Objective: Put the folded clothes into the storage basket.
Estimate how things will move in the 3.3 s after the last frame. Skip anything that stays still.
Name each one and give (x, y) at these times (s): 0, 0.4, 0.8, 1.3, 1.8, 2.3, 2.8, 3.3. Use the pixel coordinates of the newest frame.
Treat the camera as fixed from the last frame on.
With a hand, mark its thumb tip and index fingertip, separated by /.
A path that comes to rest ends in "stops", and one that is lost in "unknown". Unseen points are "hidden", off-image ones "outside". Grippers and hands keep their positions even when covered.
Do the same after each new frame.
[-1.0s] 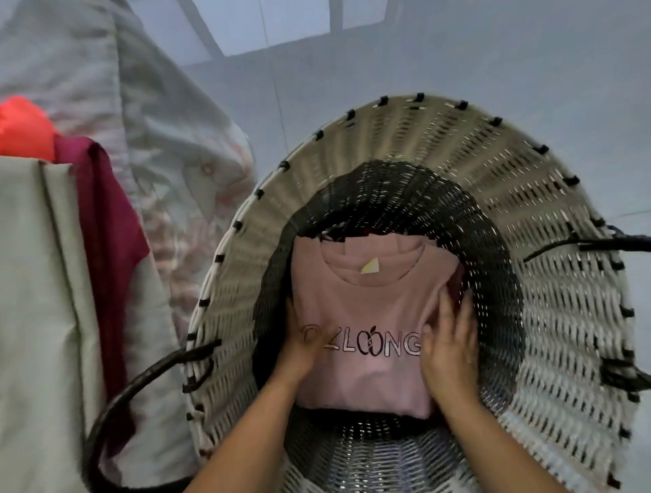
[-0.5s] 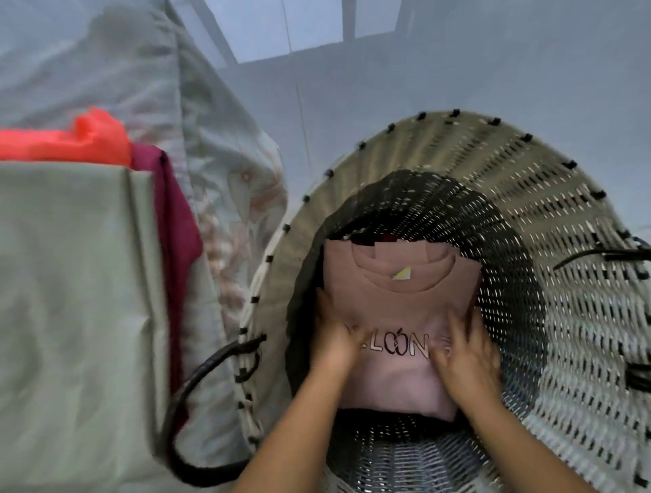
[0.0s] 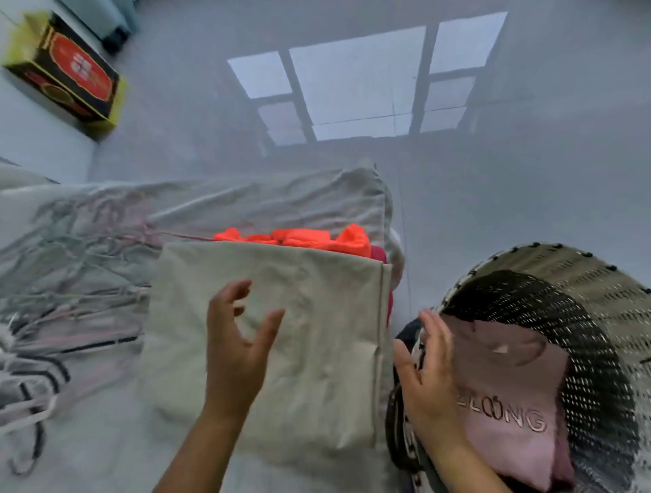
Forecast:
stack of folded beige, orange and magenta clothes: (277, 341) (283, 340) (283, 336) (275, 327) (500, 369) (491, 400) (495, 404) (485, 400)
left hand: (282, 310)/(255, 276) (189, 326)/(167, 332) (187, 343)/(192, 347) (195, 336)/(209, 330) (481, 392)/(453, 353) (457, 406)/(432, 400) (486, 382)/(446, 343) (463, 380)/(431, 354)
right hand: (397, 337)/(412, 308) (326, 320)/(359, 327) (316, 333)/(323, 334) (331, 312)/(339, 300) (600, 407)/(578, 399) (569, 403)/(565, 401) (540, 396)/(562, 382) (535, 395)/(563, 391)

